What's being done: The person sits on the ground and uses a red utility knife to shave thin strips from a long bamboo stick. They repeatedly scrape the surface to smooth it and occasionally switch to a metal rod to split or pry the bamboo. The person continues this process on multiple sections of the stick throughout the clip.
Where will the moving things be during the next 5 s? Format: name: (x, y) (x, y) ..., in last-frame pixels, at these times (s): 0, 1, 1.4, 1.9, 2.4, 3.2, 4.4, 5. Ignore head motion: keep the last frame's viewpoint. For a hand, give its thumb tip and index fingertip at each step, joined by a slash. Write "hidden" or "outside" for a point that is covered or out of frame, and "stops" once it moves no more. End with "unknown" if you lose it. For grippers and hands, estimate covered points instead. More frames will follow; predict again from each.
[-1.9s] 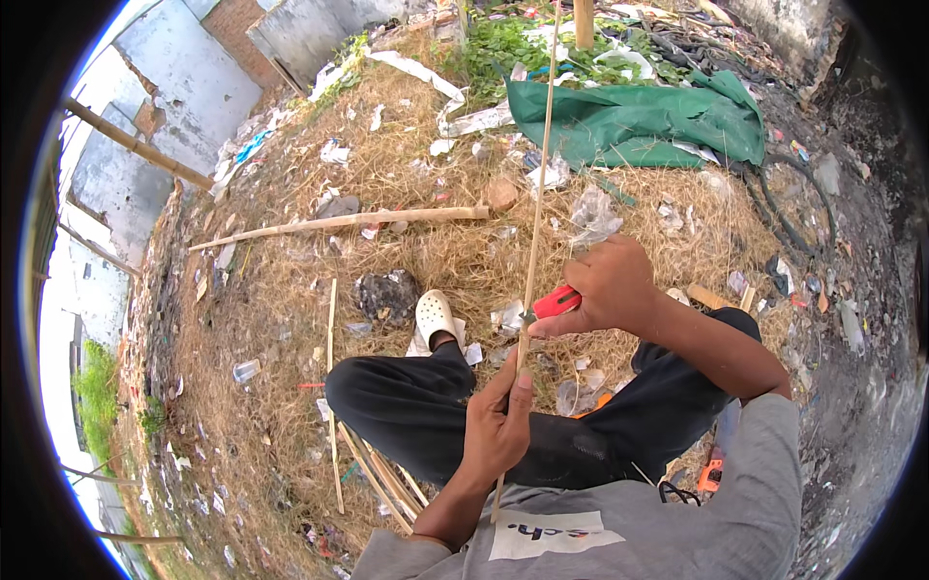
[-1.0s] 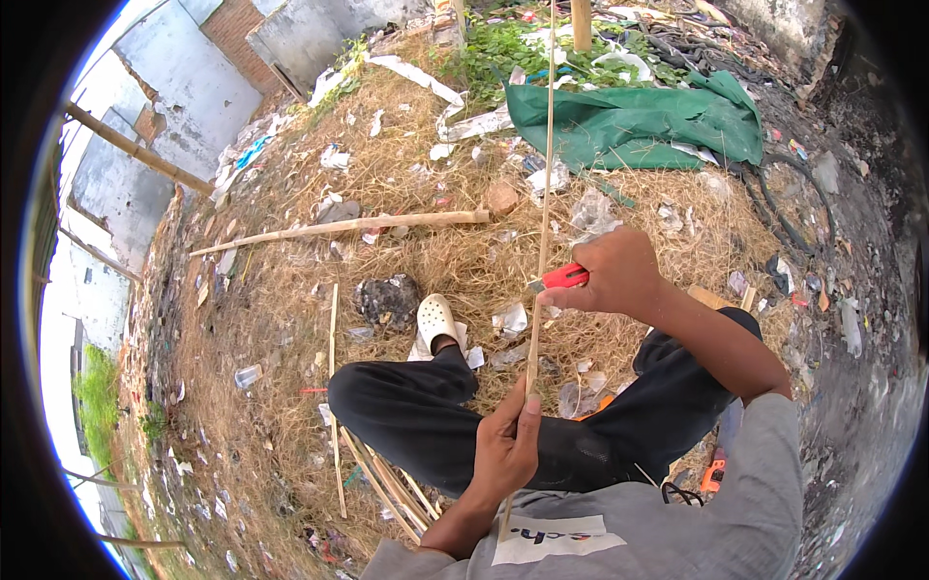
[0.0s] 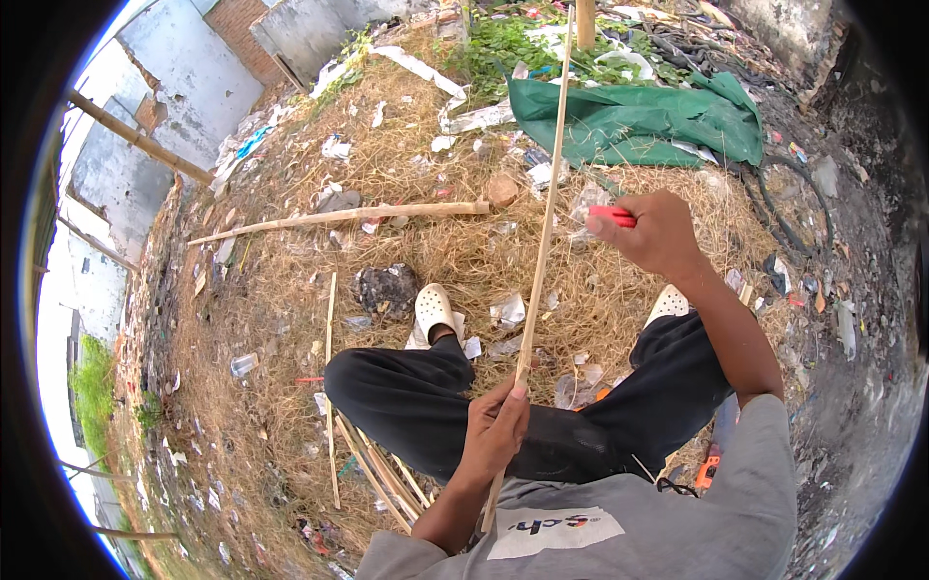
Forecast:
red utility knife: (613, 216) (557, 302) (602, 207) (578, 245) (575, 260) (643, 160) (582, 234) (624, 171)
thin bamboo strip: (541, 261) (534, 250) (570, 253) (553, 255) (550, 249) (599, 263) (552, 255) (576, 261)
left hand: (520, 384)/(534, 362) (528, 356)/(535, 330) (548, 389)/(555, 361) (538, 376)/(538, 346) (537, 375)/(547, 350) (544, 425)/(559, 406) (526, 406)/(537, 385) (529, 434)/(541, 411)
right hand: (587, 226)/(631, 231) (542, 333)/(596, 295) (576, 223)/(622, 220) (555, 268)/(608, 255) (557, 289)/(611, 261) (610, 166)/(649, 182) (561, 261)/(616, 240) (596, 181)/(638, 185)

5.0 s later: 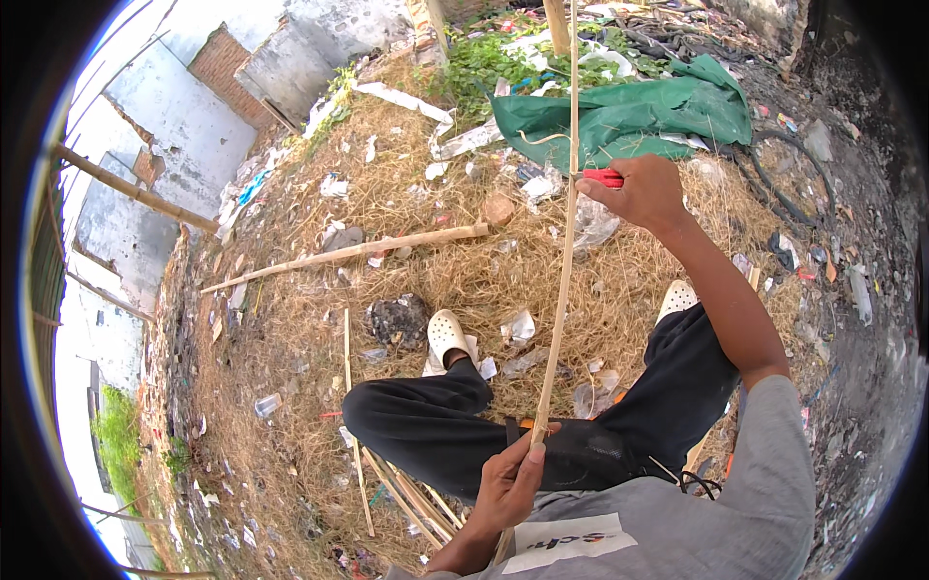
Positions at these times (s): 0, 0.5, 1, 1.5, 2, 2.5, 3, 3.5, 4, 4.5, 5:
red utility knife: (602, 178) (584, 252) (559, 335) (571, 259) (554, 327) (563, 280) (650, 137) (579, 276) (557, 325) (562, 285) (567, 239)
thin bamboo strip: (566, 275) (601, 275) (534, 272) (545, 266) (534, 274) (542, 272) (597, 280) (511, 294) (524, 277) (528, 273) (532, 273)
left hand: (537, 448)/(549, 424) (533, 463)/(554, 446) (524, 386)/(532, 360) (534, 395)/(531, 364) (531, 393)/(521, 362) (535, 407)/(526, 376) (532, 467)/(533, 438) (504, 407)/(534, 400) (523, 390)/(550, 392) (531, 399)/(554, 400) (535, 398)/(552, 396)
right hand: (576, 194)/(620, 190) (643, 126)/(678, 164) (549, 355)/(597, 318) (548, 298)/(601, 275) (540, 338)/(592, 302) (548, 307)/(598, 281) (624, 134)/(661, 161) (560, 291)/(602, 277) (543, 345)/(591, 310) (546, 314)/(594, 287) (541, 279)/(592, 257)

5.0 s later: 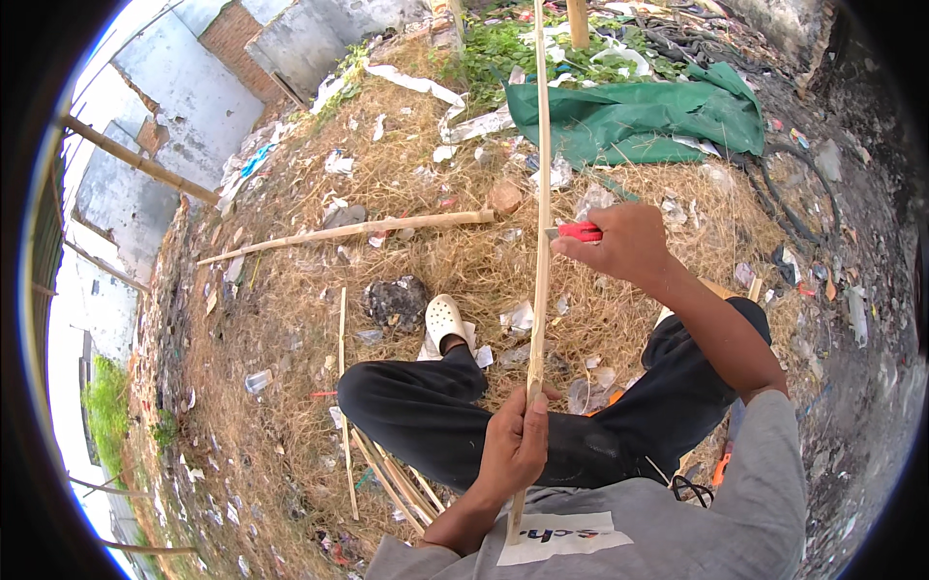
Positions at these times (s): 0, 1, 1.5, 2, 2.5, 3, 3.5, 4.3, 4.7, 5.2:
red utility knife: (579, 232) (580, 208) (549, 291) (547, 301) (620, 161) (617, 203) (584, 232) (557, 275) (641, 217) (629, 226)
thin bamboo strip: (543, 264) (552, 267) (519, 262) (522, 268) (582, 281) (505, 258) (567, 239) (417, 292) (487, 278) (564, 297)
left hand: (538, 392)/(554, 391) (538, 401)/(552, 395) (527, 390)/(536, 384) (529, 399)/(540, 391) (547, 437)/(559, 435) (507, 368)/(533, 364) (543, 317)/(545, 300) (392, 283)/(369, 284) (434, 355)/(437, 370) (537, 385)/(544, 374)
right hand: (551, 271)/(602, 253) (552, 243)/(601, 235) (534, 317)/(583, 286) (534, 308)/(581, 284) (591, 166)/(630, 184) (592, 201)/(623, 226) (554, 251)/(565, 266) (545, 292)/(566, 286) (609, 212)/(588, 224) (584, 232)/(580, 244)

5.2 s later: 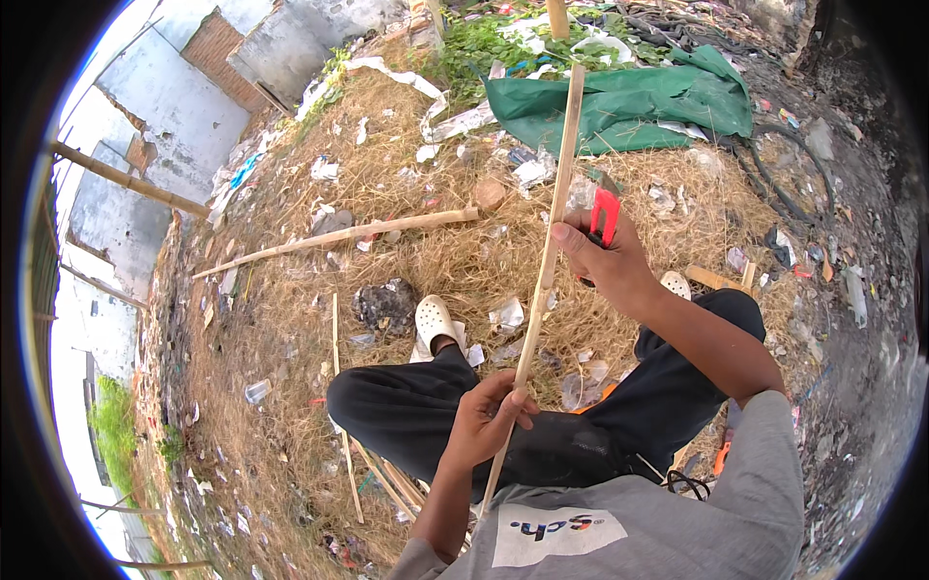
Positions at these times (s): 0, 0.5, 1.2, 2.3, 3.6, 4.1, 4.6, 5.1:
red utility knife: (604, 220) (561, 286) (546, 255) (569, 241) (553, 269) (554, 271) (542, 317) (538, 319)
thin bamboo strip: (540, 297) (524, 301) (512, 320) (530, 360) (512, 364) (522, 364) (513, 366) (507, 375)
left hand: (518, 387)/(526, 374) (522, 326)/(529, 299) (524, 355)/(529, 331) (527, 385)/(538, 359) (514, 393)/(522, 364) (523, 398)/(527, 368) (517, 396)/(512, 366) (510, 403)/(514, 377)
right hand: (556, 229)/(554, 241) (539, 312)/(595, 286) (543, 252)/(594, 235) (549, 265)/(602, 244) (536, 288)/(586, 264) (534, 292)/(584, 271) (526, 352)/(577, 317) (523, 333)/(571, 304)

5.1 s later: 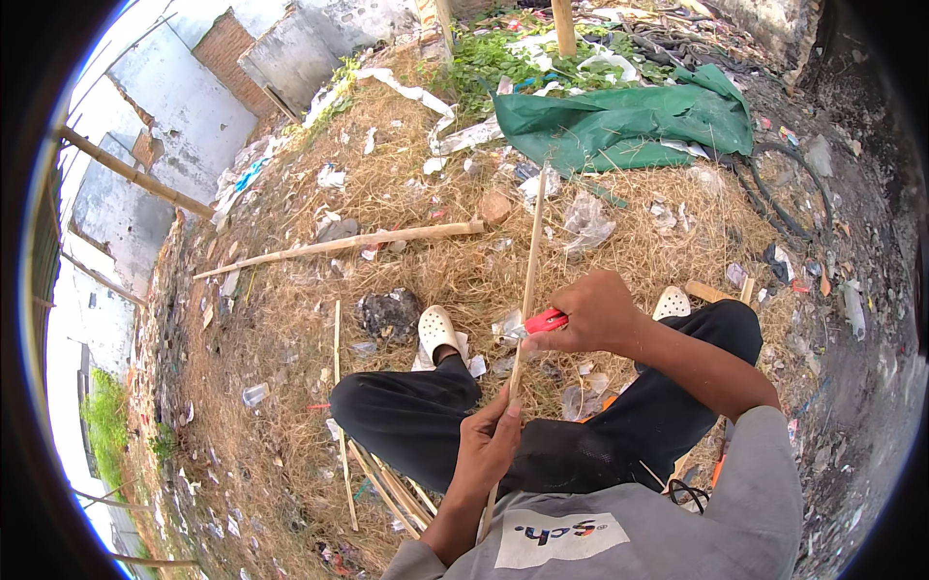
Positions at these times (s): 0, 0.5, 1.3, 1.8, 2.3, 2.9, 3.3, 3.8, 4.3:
red utility knife: (546, 322) (548, 280) (585, 208) (542, 326) (539, 309) (551, 259) (609, 174) (624, 288) (687, 278)
thin bamboo strip: (515, 377) (517, 364) (534, 389) (500, 374) (505, 360) (509, 367) (546, 382) (514, 368) (531, 376)
left hand: (518, 403)/(522, 379) (521, 396)/(522, 366) (532, 429)/(540, 401) (497, 397)/(512, 373) (502, 384)/(518, 363) (506, 402)/(519, 380) (532, 442)/(548, 422) (498, 399)/(499, 369) (517, 393)/(514, 370)
right hand: (532, 336)/(578, 308) (532, 309)/(583, 276) (569, 208)/(612, 210) (525, 351)/(573, 319) (522, 345)/(570, 310) (532, 284)/(580, 256) (585, 169)/(627, 195) (632, 248)/(593, 278) (671, 247)/(660, 259)

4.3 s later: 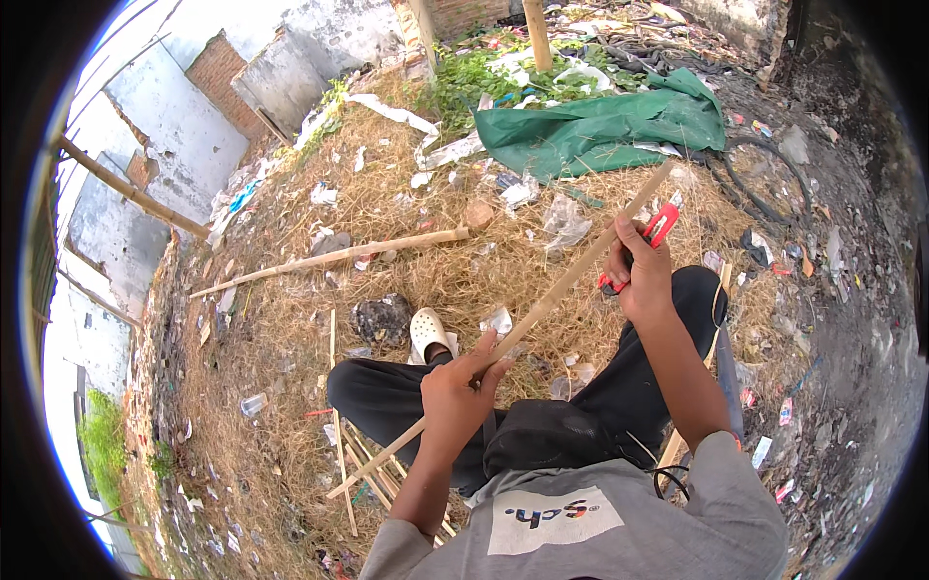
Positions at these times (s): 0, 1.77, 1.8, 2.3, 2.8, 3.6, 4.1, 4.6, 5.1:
red utility knife: (643, 246) hidden hidden hidden (800, 305) (456, 228) (602, 68) (552, 163) (598, 138)
wide bamboo strip: (417, 488) (417, 488) (417, 488) (401, 485) (354, 457) (391, 328) (513, 240) (519, 207) (546, 221)
left hand: (497, 362)/(493, 341) (369, 444)/(375, 451) (373, 451)/(377, 459) (418, 474)/(409, 483) (387, 442)/(388, 446) (412, 319)/(418, 311) (480, 363)/(492, 372) (520, 269)/(532, 281) (514, 354)/(520, 366)
right hand: (625, 220)/(617, 233) (750, 499)/(744, 502) (744, 499)/(738, 502) (784, 446)/(777, 449) (789, 277)/(783, 288) (419, 255)/(427, 256) (570, 66)/(580, 81) (527, 178)/(535, 186) (571, 141)/(576, 146)

